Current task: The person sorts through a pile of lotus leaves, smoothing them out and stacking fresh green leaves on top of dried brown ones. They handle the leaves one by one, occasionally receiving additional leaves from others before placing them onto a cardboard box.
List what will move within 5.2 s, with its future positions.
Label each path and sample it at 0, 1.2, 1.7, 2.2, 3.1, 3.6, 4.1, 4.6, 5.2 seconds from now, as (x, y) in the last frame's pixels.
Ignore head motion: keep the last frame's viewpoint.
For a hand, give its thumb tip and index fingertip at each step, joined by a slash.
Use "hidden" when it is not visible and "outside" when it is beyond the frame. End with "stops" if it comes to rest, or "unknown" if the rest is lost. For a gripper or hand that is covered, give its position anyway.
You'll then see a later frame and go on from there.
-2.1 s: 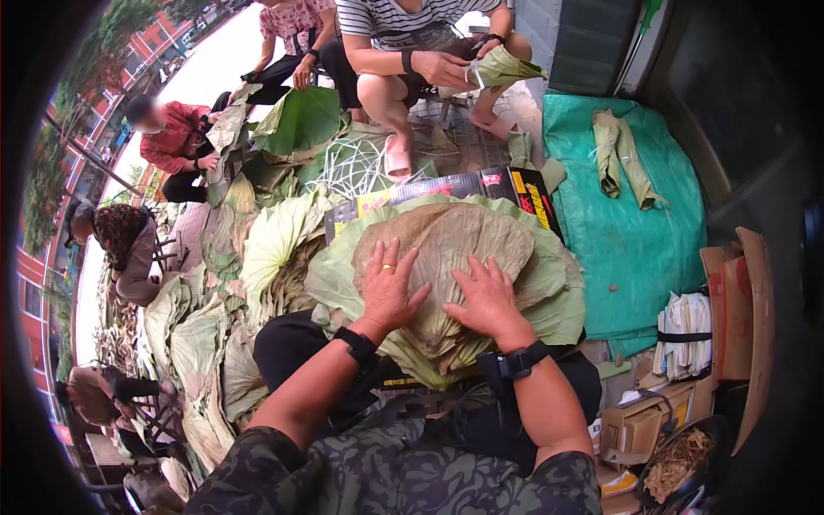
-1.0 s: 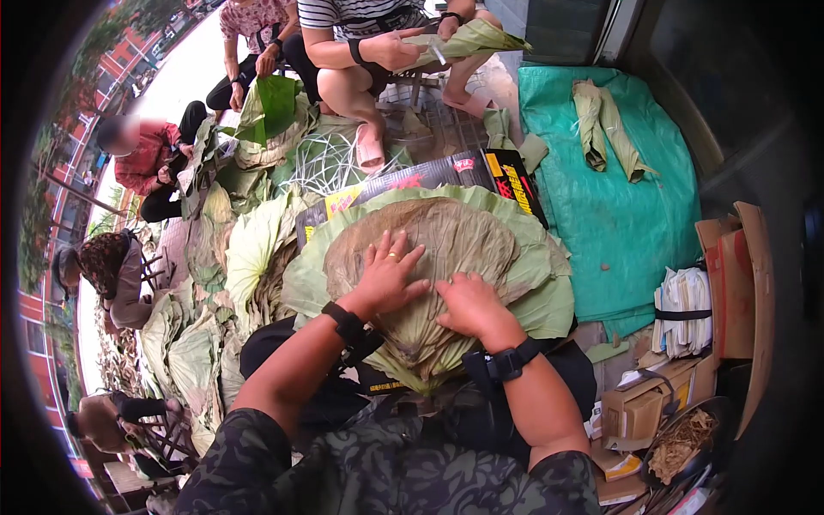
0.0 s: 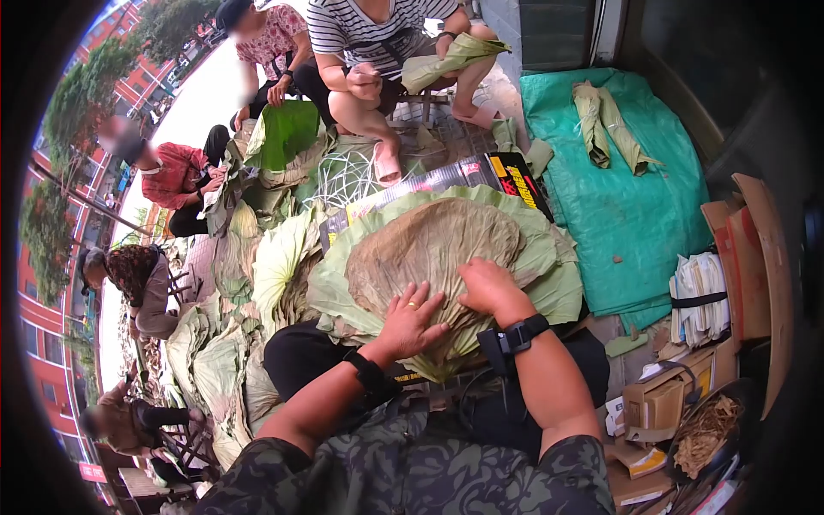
left hand: (445, 329)/(440, 294) (447, 345)/(438, 304) stops

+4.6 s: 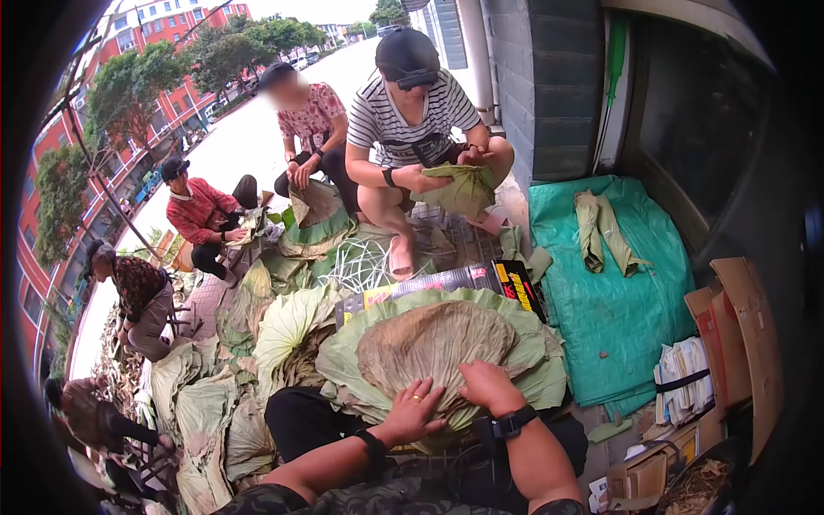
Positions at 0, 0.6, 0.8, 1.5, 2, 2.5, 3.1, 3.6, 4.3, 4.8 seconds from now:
large green lotus leaf with brown patch: hidden hidden hidden hidden hidden (467, 242) (467, 242) (450, 252) (442, 318) (429, 344)
left hand: (445, 422)/(440, 386) (445, 422)/(439, 387) (446, 423)/(440, 387) (445, 423)/(440, 386) (444, 423)/(439, 386) (436, 394)/(418, 355) (440, 254)/(441, 261) (381, 254)/(390, 251) (422, 403)/(429, 378) (433, 422)/(440, 399)
right hand: (461, 390)/(466, 374) (460, 390)/(465, 374) (460, 391)/(464, 373) (460, 390)/(464, 375) (460, 390)/(464, 375) (460, 390)/(465, 374) (465, 373)/(464, 367) (459, 382)/(463, 362) (484, 381)/(494, 367) (471, 374)/(476, 364)

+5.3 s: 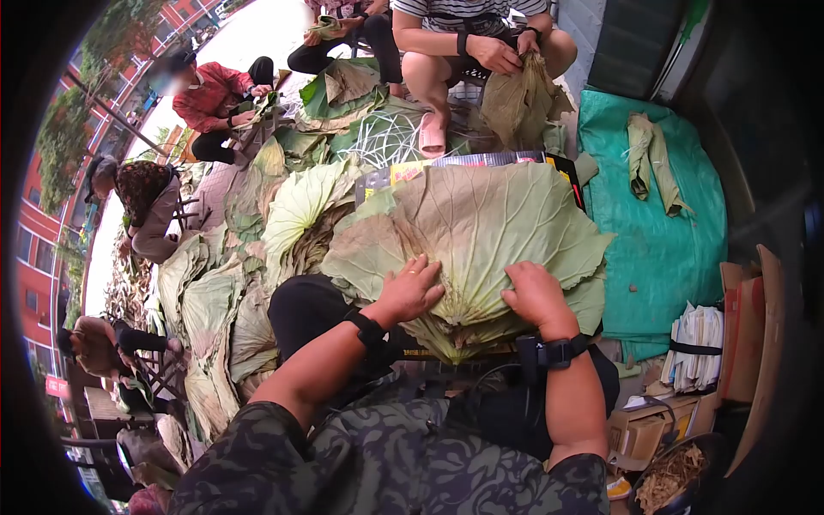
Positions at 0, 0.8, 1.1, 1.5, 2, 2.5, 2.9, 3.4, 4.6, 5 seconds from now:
large green lotus leaf with brown patch: (470, 238) (468, 241) (462, 240) (469, 248) (593, 254) stops
tan lotus leaf with holes: hidden (496, 115) (496, 115) (496, 115) (496, 115) (528, 28) (473, 231) (482, 241) stops
left hand: (442, 291)/(435, 264) (487, 325)/(487, 283) (483, 326)/(485, 284) (441, 262)/(431, 230) (459, 116)/(464, 110) (443, 79)/(452, 81) (437, 277)/(442, 267) (417, 247)/(415, 240) (440, 275)/(426, 232) (451, 276)/(450, 240)
right hand: (508, 289)/(513, 277) (576, 281)/(575, 281) (542, 271)/(544, 256) (504, 295)/(510, 272) (505, 294)/(508, 273) (496, 265)/(502, 243) (542, 241)/(535, 231) (547, 263)/(547, 254) (480, 300)/(483, 266) (528, 289)/(542, 267)

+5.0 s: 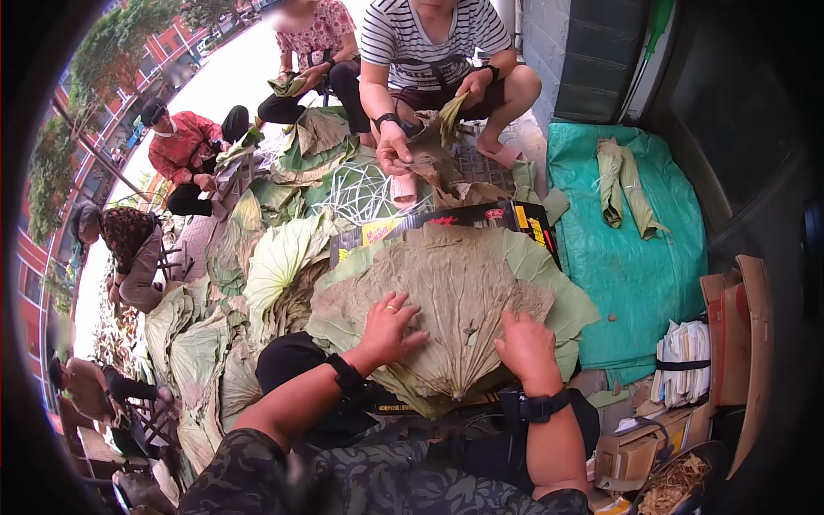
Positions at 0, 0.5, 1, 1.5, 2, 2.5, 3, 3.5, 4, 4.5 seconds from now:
tan lotus leaf with holes: (444, 303) (528, 326) (528, 326) (528, 326) (528, 326) (528, 326) (528, 326) hidden hidden hidden
pinkish-brown dried lotus leaf: (444, 161) (444, 161) (458, 114) (439, 293) (444, 278) (437, 288) (431, 290) (438, 304) stops
left hand: (422, 335)/(419, 300) (430, 184)/(433, 174) (391, 129)/(402, 126) (411, 339)/(427, 336) (385, 324)/(380, 319) (394, 331)/(408, 324) (392, 336)/(405, 332) (370, 344)/(371, 344) (355, 301)/(347, 290) (335, 299)/(330, 303)
right hand: (499, 342)/(511, 319) (495, 338)/(505, 314) (485, 339)/(494, 314) (475, 314)/(475, 303) (491, 306)/(494, 286) (479, 313)/(473, 300) (488, 299)/(492, 278) (518, 340)/(526, 337) (492, 326)/(503, 303) (445, 335)/(454, 301)

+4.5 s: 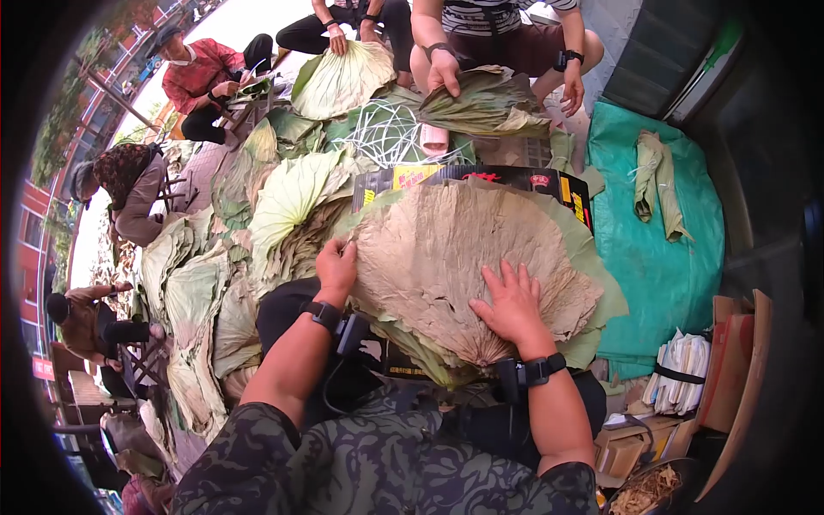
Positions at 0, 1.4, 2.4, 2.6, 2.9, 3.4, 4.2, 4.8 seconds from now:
pinkish-brown dried lotus leaf: (466, 264) (586, 306) stops
pleated green-brown lotus leaf: (487, 106) (487, 106) (466, 123) (487, 107) (499, 224) (469, 255) (465, 278) (463, 277)
left hand: (355, 245)/(348, 249) (485, 150)/(499, 100) (433, 146)/(435, 142) (429, 151)/(434, 136) (455, 247)/(464, 229) (415, 247)/(410, 234) (424, 278)/(411, 276) (391, 262)/(381, 257)
right hand: (475, 302)/(490, 266) (490, 324)/(499, 302) (494, 323)/(502, 308) (493, 324)/(502, 307) (530, 281)/(512, 258) (527, 281)/(525, 266) (497, 292)/(517, 257) (480, 312)/(491, 283)

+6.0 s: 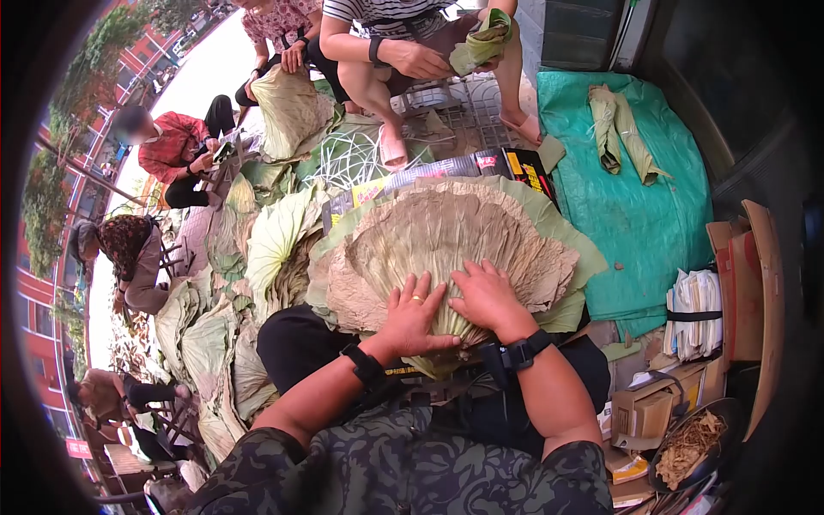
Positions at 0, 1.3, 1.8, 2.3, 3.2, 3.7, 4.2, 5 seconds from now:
left hand: (455, 343)/(441, 284) (436, 301)/(427, 267) (460, 341)/(453, 293) stops
right hand: (453, 302)/(457, 280) (454, 303)/(456, 277) (467, 301)/(471, 279) (478, 298)/(484, 282) (476, 294)/(480, 281) (481, 289)/(485, 276) (480, 288)/(482, 277) (477, 289)/(477, 282)

